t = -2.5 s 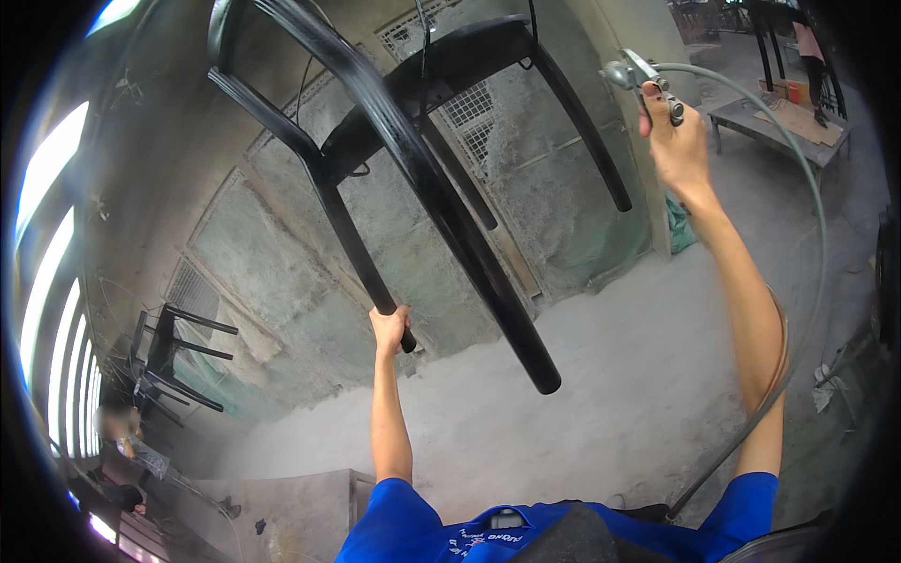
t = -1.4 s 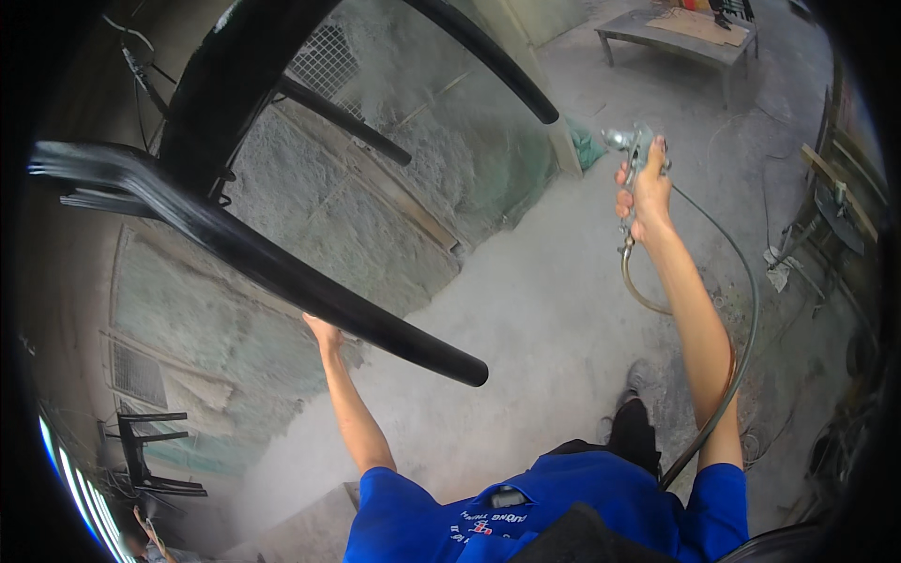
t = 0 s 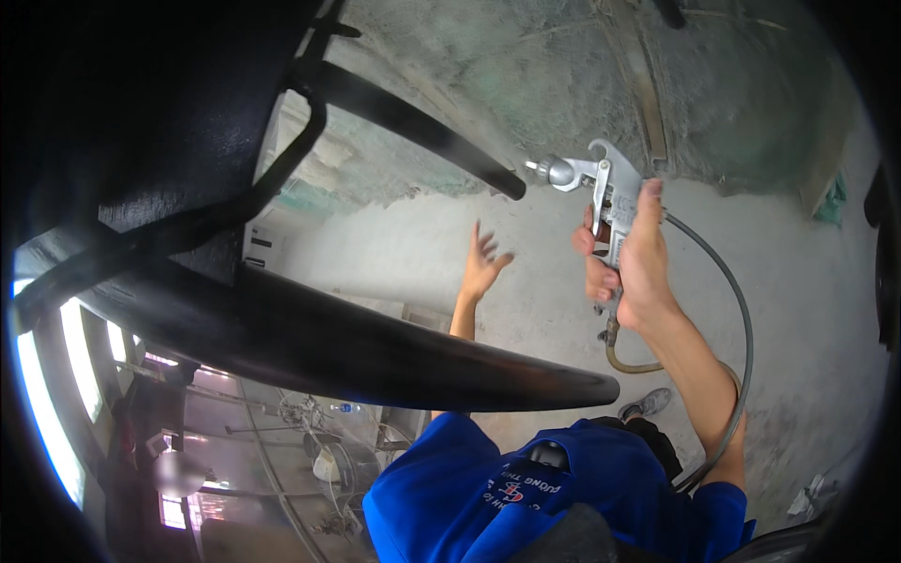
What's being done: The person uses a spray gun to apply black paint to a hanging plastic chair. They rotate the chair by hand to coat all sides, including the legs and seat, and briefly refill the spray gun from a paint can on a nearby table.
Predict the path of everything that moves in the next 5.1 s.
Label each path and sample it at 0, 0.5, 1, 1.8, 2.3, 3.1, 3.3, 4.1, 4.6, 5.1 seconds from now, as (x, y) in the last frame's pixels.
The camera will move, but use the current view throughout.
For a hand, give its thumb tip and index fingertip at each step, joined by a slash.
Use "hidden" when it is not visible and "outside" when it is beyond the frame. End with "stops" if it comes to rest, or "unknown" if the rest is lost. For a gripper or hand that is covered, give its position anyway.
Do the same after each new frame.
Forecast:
silver spray gun with hoses: (608, 190) (730, 284) (658, 477) outside (609, 414) (599, 433) (631, 463) (371, 462) (165, 368) (385, 336)
black chair: (169, 141) (169, 141) (294, 70) (164, 242) (198, 225) (269, 215) (269, 215) (345, 210) (196, 177) (230, 179)
left hand: (510, 259)/(476, 226) (448, 291)/(455, 289) (418, 221)/(459, 208) (421, 279)/(464, 261) (421, 285)/(459, 270) (380, 242)/(421, 235) (361, 167)/(398, 160) (332, 159)/(367, 148) (318, 181)/(353, 168) (322, 204)/(349, 197)
right hand: (659, 175)/(593, 227) (769, 302)/(701, 318) (693, 494)/(636, 487) unknown

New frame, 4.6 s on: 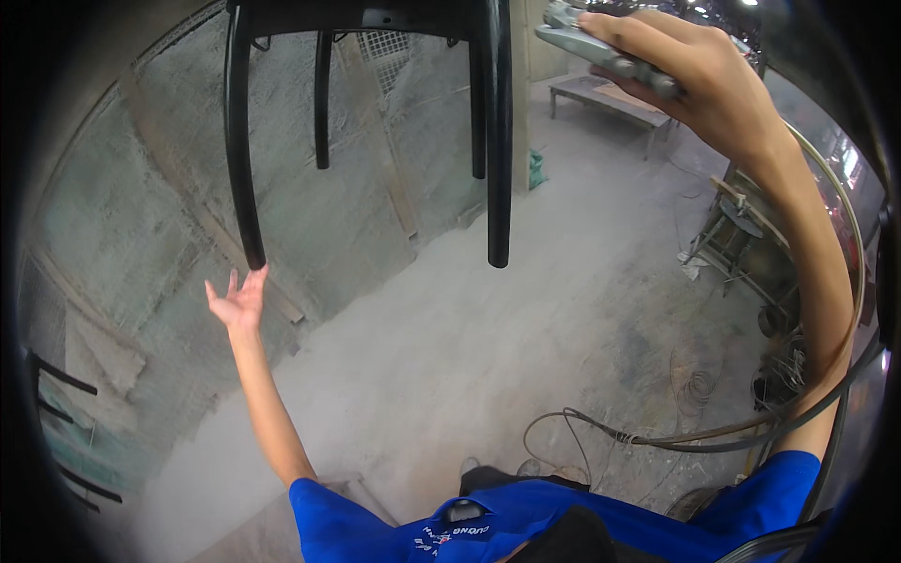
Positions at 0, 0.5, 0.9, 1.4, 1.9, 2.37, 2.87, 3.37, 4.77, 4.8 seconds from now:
silver spray gun with hoses: (598, 49) (514, 226) (554, 94) (515, 32) outside outside (372, 284) (414, 168) hidden hidden
black chair: (373, 21) (334, 71) (319, 38) outside outside (281, 3) (269, 73) (238, 110) (103, 183) (103, 183)
left hand: (204, 280)/(235, 269) (237, 286)/(268, 272) (246, 299)/(275, 290) (236, 298)/(271, 286) (241, 303)/(274, 290) (250, 305)/(281, 293) (207, 366)/(226, 361) (241, 334)/(290, 320) (255, 317)/(291, 307) (244, 324)/(277, 316)
right hand: (603, 70)/(587, 27) (518, 239)/(514, 217) (538, 105)/(538, 103) (505, 25)/(500, 30) outside outside (387, 287)/(372, 271) (419, 176)/(416, 161) (82, 143)/(84, 81) (74, 169)/(80, 115)

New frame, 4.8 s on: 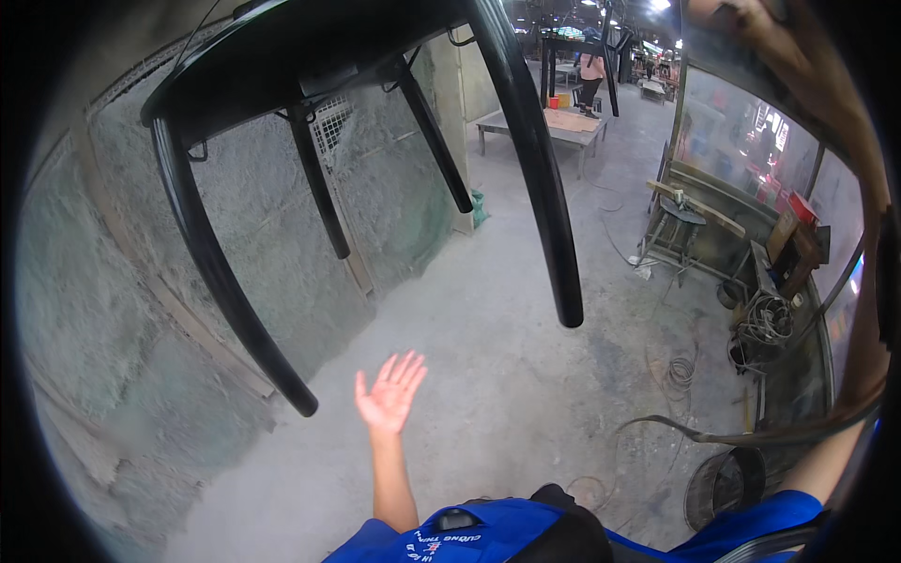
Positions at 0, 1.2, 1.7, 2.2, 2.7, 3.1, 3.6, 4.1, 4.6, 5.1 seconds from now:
silver spray gun with hoses: (732, 8) (564, 12) (337, 1) hidden (172, 127) (207, 387) (316, 249) (277, 254) (175, 331) (234, 316)
black chair: (317, 59) (212, 89) (156, 97) (154, 95) (147, 116) (161, 251) stops
left hand: (362, 365)/(404, 347) (229, 494)/(288, 473) (232, 475)/(295, 479) (234, 473)/(292, 478) (238, 488)/(299, 472) (241, 536)/(267, 506) (316, 552)/(326, 539) outside (348, 558)/(347, 557) outside
right hand: (683, 21)/outside (600, 7)/outside (282, 12)/(307, 14) unknown

